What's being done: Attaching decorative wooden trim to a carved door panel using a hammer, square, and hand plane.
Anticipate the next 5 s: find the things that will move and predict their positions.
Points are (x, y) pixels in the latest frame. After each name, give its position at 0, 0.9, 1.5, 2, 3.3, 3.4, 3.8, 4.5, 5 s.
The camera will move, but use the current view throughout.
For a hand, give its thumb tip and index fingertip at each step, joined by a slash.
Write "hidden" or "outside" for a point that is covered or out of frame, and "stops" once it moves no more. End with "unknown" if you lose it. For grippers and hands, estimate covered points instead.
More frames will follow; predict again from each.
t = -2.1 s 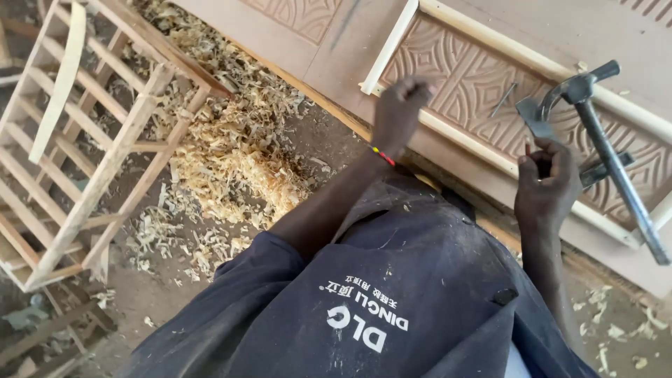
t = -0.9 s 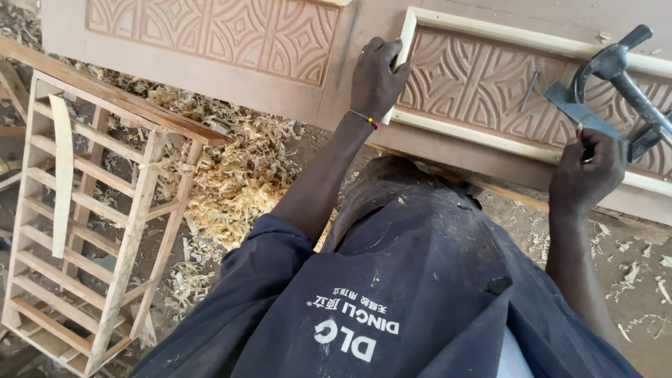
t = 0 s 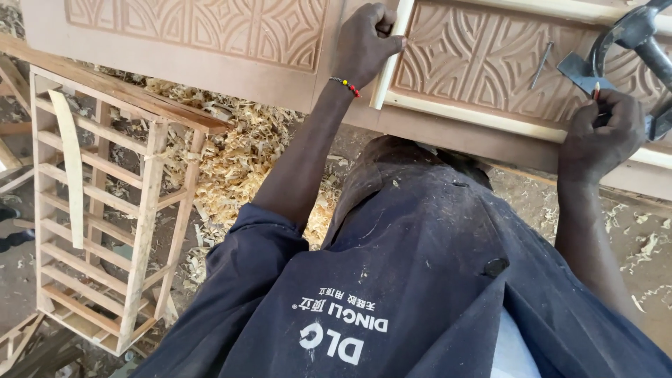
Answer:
short pale wooden trim strip: (393, 50) (393, 51) (393, 48) (396, 44) outside outside outside outside outside
small red pencil: (596, 94) (597, 95) (594, 95) (565, 96) (513, 85) (513, 85) (513, 85) hidden hidden
left hand: (403, 42)/(386, 34) (404, 42)/(387, 33) (398, 44)/(386, 35) (401, 39)/(394, 34) outside outside outside outside outside
right hand: (600, 108)/(598, 100) (602, 107)/(600, 100) (596, 110)/(596, 101) (576, 102)/(571, 93) outside outside outside outside outside

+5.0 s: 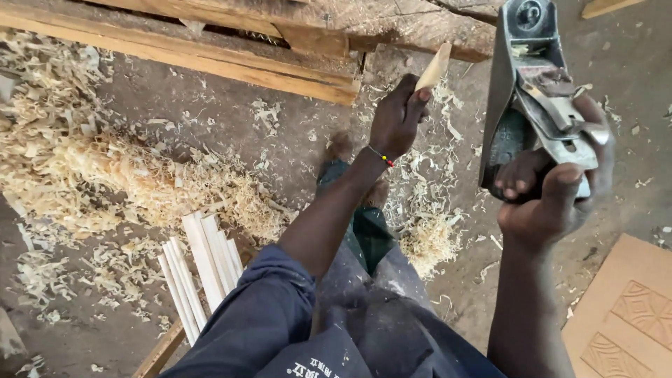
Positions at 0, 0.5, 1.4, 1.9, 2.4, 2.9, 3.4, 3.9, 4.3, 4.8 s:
short pale wooden trim strip: (426, 82) (426, 79) (425, 75) (424, 78) (423, 78) hidden hidden hidden hidden (370, 118)
metal hand plane: (536, 100) (446, 135) (487, 77) (468, 120) (464, 120) (444, 158) (444, 129) (437, 144) (449, 137) outside
left hand: (425, 90)/(426, 92) (416, 88)/(420, 93) (422, 84)/(423, 86) (423, 82)/(427, 86) (424, 85)/(426, 87) (417, 89)/(424, 92) (417, 98)/(419, 99) (413, 90)/(422, 87) (416, 85)/(424, 85) (362, 130)/(384, 147)
right hand: (572, 170)/(574, 106) (450, 195)/(485, 152) (476, 141)/(471, 155) (449, 176)/(467, 164) (448, 203)/(460, 201) (438, 183)/(475, 159) (446, 232)/(447, 217) (444, 169)/(472, 136) (449, 168)/(479, 133) outside

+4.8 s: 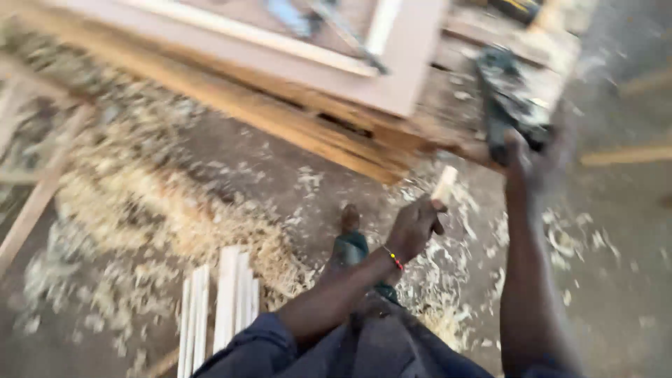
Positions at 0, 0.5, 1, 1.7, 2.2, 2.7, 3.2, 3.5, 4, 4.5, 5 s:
short pale wooden trim strip: (439, 195) (342, 203) (255, 102) (177, 14) outside outside outside outside outside outside outside
left hand: (434, 202)/(443, 217) (333, 207)/(343, 214) (248, 114)/(259, 120) (148, 7)/(161, 25) outside outside outside outside outside outside outside
right hand: (516, 133)/(542, 116) (367, 176)/(365, 179) (267, 56)/(272, 69) outside outside outside outside outside outside outside outside

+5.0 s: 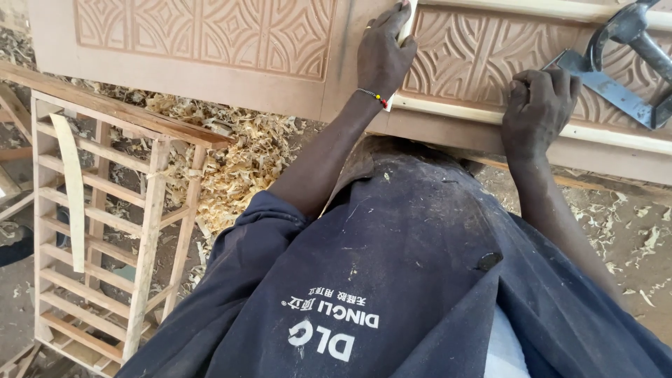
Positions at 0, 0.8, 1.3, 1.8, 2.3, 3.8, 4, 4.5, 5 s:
short pale wooden trim strip: (400, 44) (400, 41) (398, 44) (399, 40) (399, 42) (401, 45) (406, 39) (465, 108) (511, 110)
small red pencil: hidden (541, 63) (446, 70) (415, 76) (415, 77) (433, 73) (456, 81) (525, 106) hidden
left hand: (408, 38)/(405, 4) (410, 36)/(409, 3) (408, 35)/(405, 3) (405, 33)/(405, 1) (406, 33)/(404, 5) (407, 31)/(403, 0) (405, 20)/outside (450, 115)/(460, 100) (506, 123)/(508, 115)
right hand: (518, 81)/(520, 82) (542, 69)/(534, 79) (436, 94)/(432, 84) (403, 102)/(403, 103) (403, 99)/(405, 108) (421, 97)/(421, 99) (422, 94)/(415, 88) (472, 118)/(483, 97) (638, 104)/(637, 92)

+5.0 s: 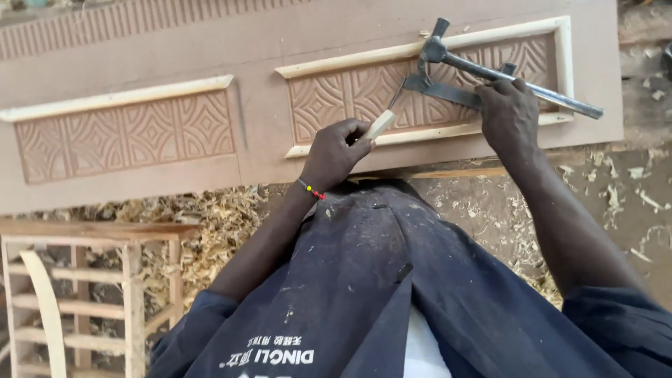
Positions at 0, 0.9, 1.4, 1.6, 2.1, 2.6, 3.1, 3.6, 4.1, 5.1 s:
short pale wooden trim strip: (372, 132) (334, 83) (337, 89) (337, 91) (342, 75) stops
small red pencil: hidden hidden hidden hidden (372, 65) (388, 59) stops
metal try square: (460, 96) (403, 102) (355, 71) (346, 68) (335, 65) (344, 78) stops
left hand: (371, 143)/(373, 136) (339, 89)/(335, 86) (324, 83)/(327, 81) (326, 86)/(321, 65) (351, 94)/(342, 74) stops
right hand: (477, 98)/(473, 90) (403, 113)/(404, 118) (367, 94)/(365, 86) (364, 76)/(358, 73) (351, 68)/(352, 65) (379, 65)/(375, 52) (379, 62)/(379, 60) stops

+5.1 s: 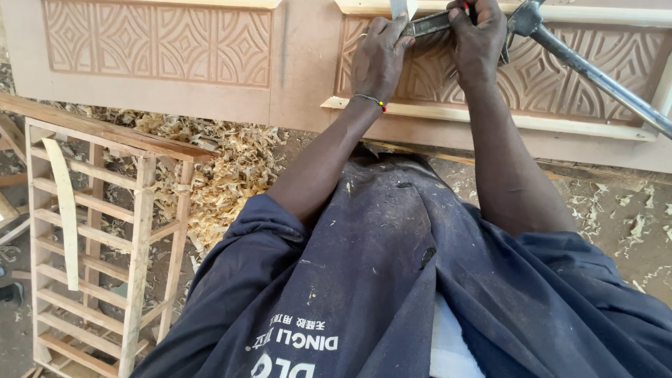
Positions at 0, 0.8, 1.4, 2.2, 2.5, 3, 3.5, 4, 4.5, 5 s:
short pale wooden trim strip: (410, 13) (408, 12) (410, 11) (406, 10) (406, 11) (404, 2) (396, 26) (387, 20) (391, 20) (392, 16)
small red pencil: (466, 8) (438, 2) (419, 13) (417, 2) (416, 2) outside outside outside (430, 4) (430, 7)
metal try square: (404, 23) (402, 19) (402, 16) (398, 10) (396, 5) outside outside outside (408, 23) (407, 21)
left hand: (410, 40)/(404, 12) (410, 36)/(406, 22) (406, 31)/(405, 26) (404, 30)/(404, 22) (405, 30)/(406, 17) (406, 29)/(405, 20) (400, 27)/(391, 33) (385, 30)/outside (399, 29)/(381, 5) (402, 28)/(383, 13)
right hand: (452, 11)/(453, 8) outside/(433, 7) (421, 5)/(416, 10) outside/(411, 2) outside outside outside (429, 8)/outside (407, 39)/(418, 15) (412, 45)/(421, 20)

